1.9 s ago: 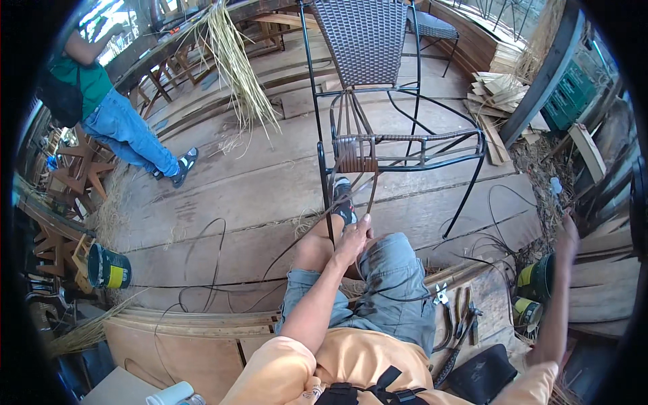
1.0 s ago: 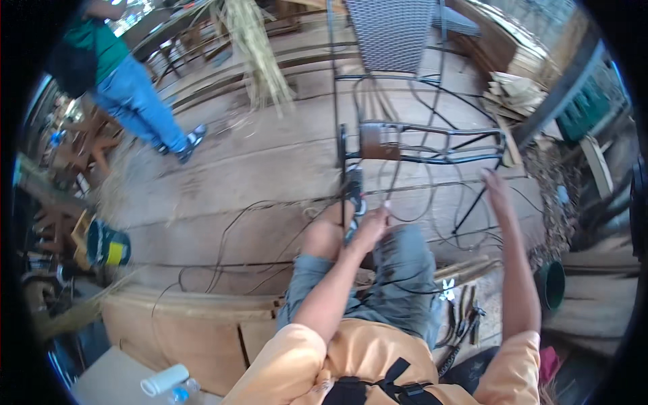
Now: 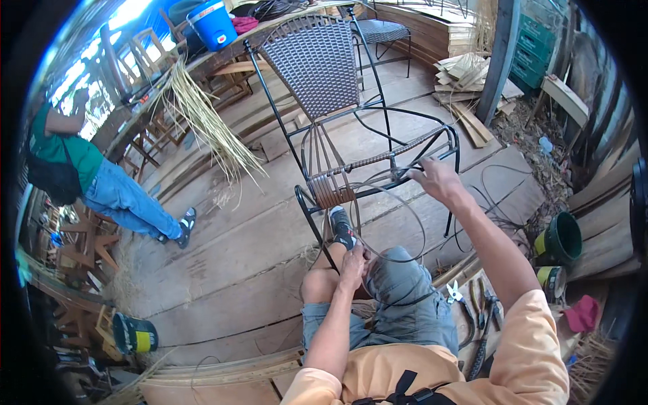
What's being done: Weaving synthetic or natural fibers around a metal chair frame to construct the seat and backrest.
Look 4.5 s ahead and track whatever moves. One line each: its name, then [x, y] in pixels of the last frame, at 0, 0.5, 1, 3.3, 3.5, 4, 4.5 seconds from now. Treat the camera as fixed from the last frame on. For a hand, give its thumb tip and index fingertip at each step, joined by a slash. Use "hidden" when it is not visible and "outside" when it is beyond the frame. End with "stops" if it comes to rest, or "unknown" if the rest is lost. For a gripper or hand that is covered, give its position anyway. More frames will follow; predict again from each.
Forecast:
long brown weaving strip: [390, 194] [354, 214] [360, 216] [364, 218] [357, 221] [361, 220] [365, 230]
right hand: [413, 174]/[423, 173] [544, 197]/[538, 199] [528, 201]/[528, 187] [555, 214]/[557, 202] [440, 178]/[441, 155] [419, 202]/[420, 200] [471, 229]/[473, 219]

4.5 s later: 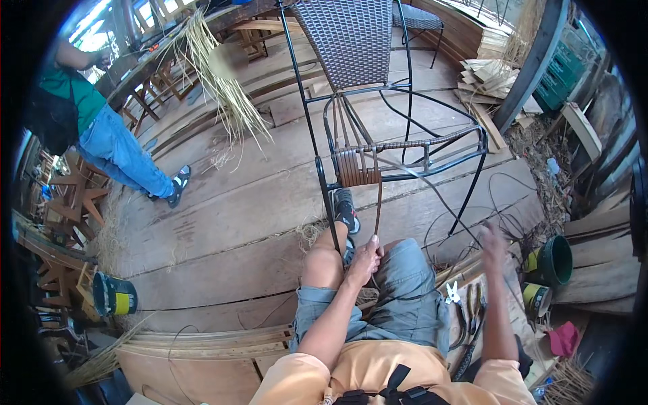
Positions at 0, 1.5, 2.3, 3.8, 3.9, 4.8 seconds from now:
long brown weaving strip: [379, 215] [395, 203] [392, 203] [398, 180] [400, 179] [409, 196]
left hand: [377, 235]/[382, 254] [358, 178]/[366, 172] [366, 171]/[374, 169] [384, 182]/[380, 182] [386, 180]/[383, 181] [393, 175]/[394, 181]
right hand: [485, 235]/[487, 225] [442, 191]/[434, 188] [412, 208]/[417, 194] [375, 185]/[373, 196] [378, 185]/[375, 193] [539, 261]/[543, 258]

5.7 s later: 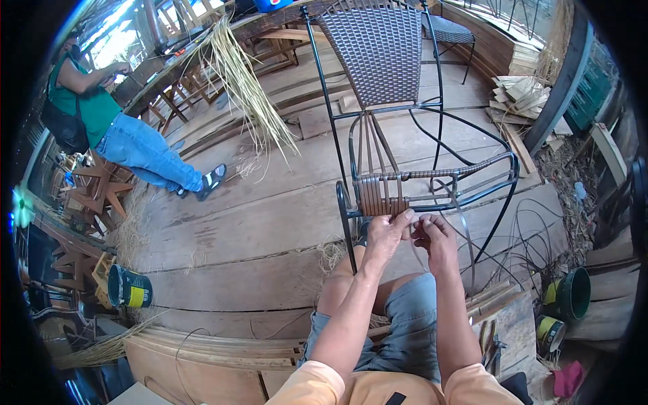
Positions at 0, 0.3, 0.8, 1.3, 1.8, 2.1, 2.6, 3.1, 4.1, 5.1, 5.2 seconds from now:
long brown weaving strip: [413, 241] [413, 238] [417, 206] [412, 213] [413, 213] [435, 194] [430, 194] [441, 209] [442, 214] [398, 231] [398, 233]
left hand: [412, 212]/[410, 220] [406, 209]/[408, 210] [409, 212]/[412, 212] [399, 216]/[401, 220] [403, 199]/[397, 206] [406, 202]/[395, 209] [403, 201]/[392, 203] [403, 210]/[400, 210] [411, 211]/[403, 212] [406, 208]/[401, 199] [408, 206]/[402, 199]
right hand: [428, 221]/[423, 217] [428, 200]/[422, 191] [425, 195]/[422, 204] [436, 228]/[428, 239] [421, 238]/[411, 248] [456, 206]/[450, 216] [465, 208]/[466, 200] [409, 221]/[408, 210] [406, 221]/[402, 224] [393, 253]/[398, 252] [394, 253]/[399, 250]

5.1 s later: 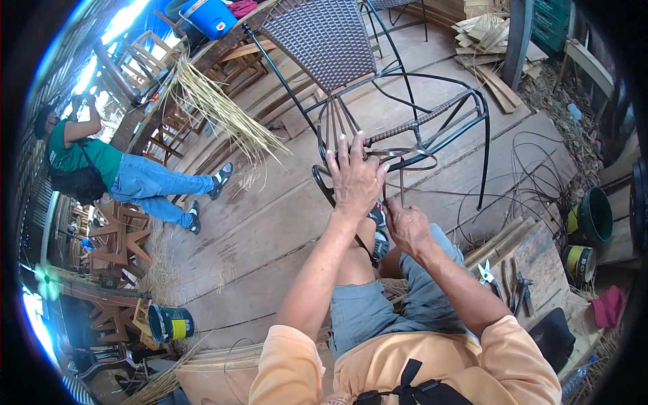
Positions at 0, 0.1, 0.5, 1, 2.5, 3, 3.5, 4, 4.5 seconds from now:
long brown weaving strip: [387, 192] [388, 195] [398, 177] [388, 179] [393, 202] [361, 235] [365, 212] [340, 230] [380, 196]
left hand: [383, 169]/[376, 162] [385, 166]/[378, 161] [379, 162]/[375, 156] [433, 367]/[465, 352] [344, 262]/[348, 267] [295, 362]/[299, 364] [339, 250]/[323, 235] [283, 327]/[279, 331] [365, 210]/[364, 211]
right hand: [387, 214]/[392, 211] [390, 214]/[394, 210] [382, 187]/[380, 195] [389, 190]/[383, 185] [399, 232]/[395, 236] [368, 214]/[369, 217] [367, 196]/[361, 204] [357, 197]/[354, 205] [371, 201]/[374, 208]

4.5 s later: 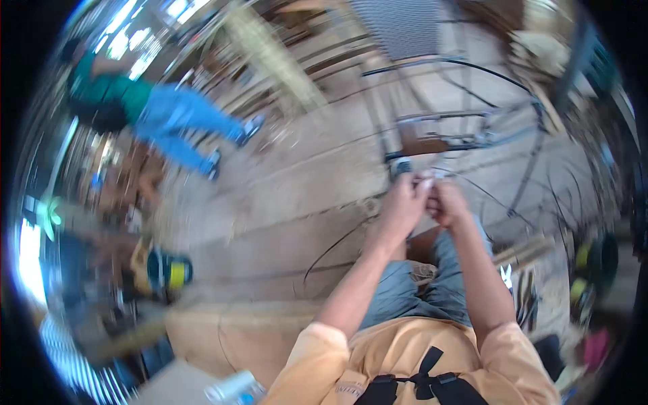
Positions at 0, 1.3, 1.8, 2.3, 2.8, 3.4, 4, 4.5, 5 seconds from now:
long brown weaving strip: [433, 174] [344, 231] [415, 189] [395, 197] [381, 214] [389, 207] [414, 196] [382, 207] [378, 211]
left hand: [418, 184]/[413, 186] [303, 273]/[304, 276] [391, 218]/[388, 227] [368, 216]/[364, 210] [278, 291]/[274, 293] [330, 258]/[326, 262] [406, 209]/[402, 210] [332, 243]/[327, 241] [303, 270]/[302, 271]
right hand: [423, 177]/[425, 185] [432, 162]/[424, 163] [444, 161]/[435, 161] [416, 179]/[411, 187] [407, 183]/[403, 191] [413, 186]/[408, 193] [418, 187]/[412, 192] [419, 181]/[414, 188] [414, 182]/[410, 188]

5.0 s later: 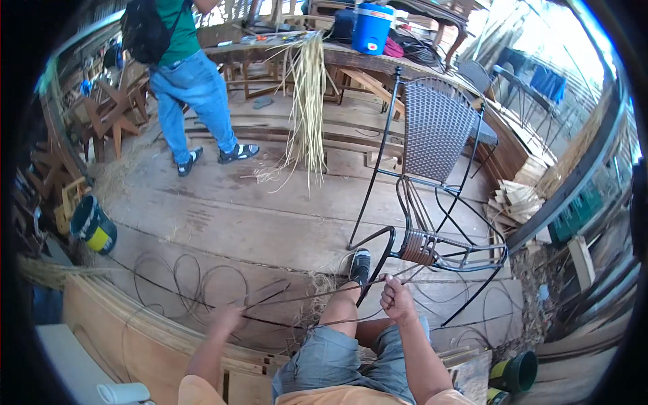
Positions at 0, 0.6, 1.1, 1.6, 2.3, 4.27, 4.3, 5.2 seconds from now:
long brown weaving strip: [344, 290] [368, 289] [342, 285] [332, 284] [360, 286] [324, 288] [333, 290] [350, 287]
left hand: [243, 314]/[240, 314] [355, 294]/[346, 299] [272, 306]/[264, 298] [236, 320]/[231, 316] [333, 297]/[321, 302] [247, 307]/[242, 300] [269, 302]/[263, 296] [306, 297]/[300, 291]

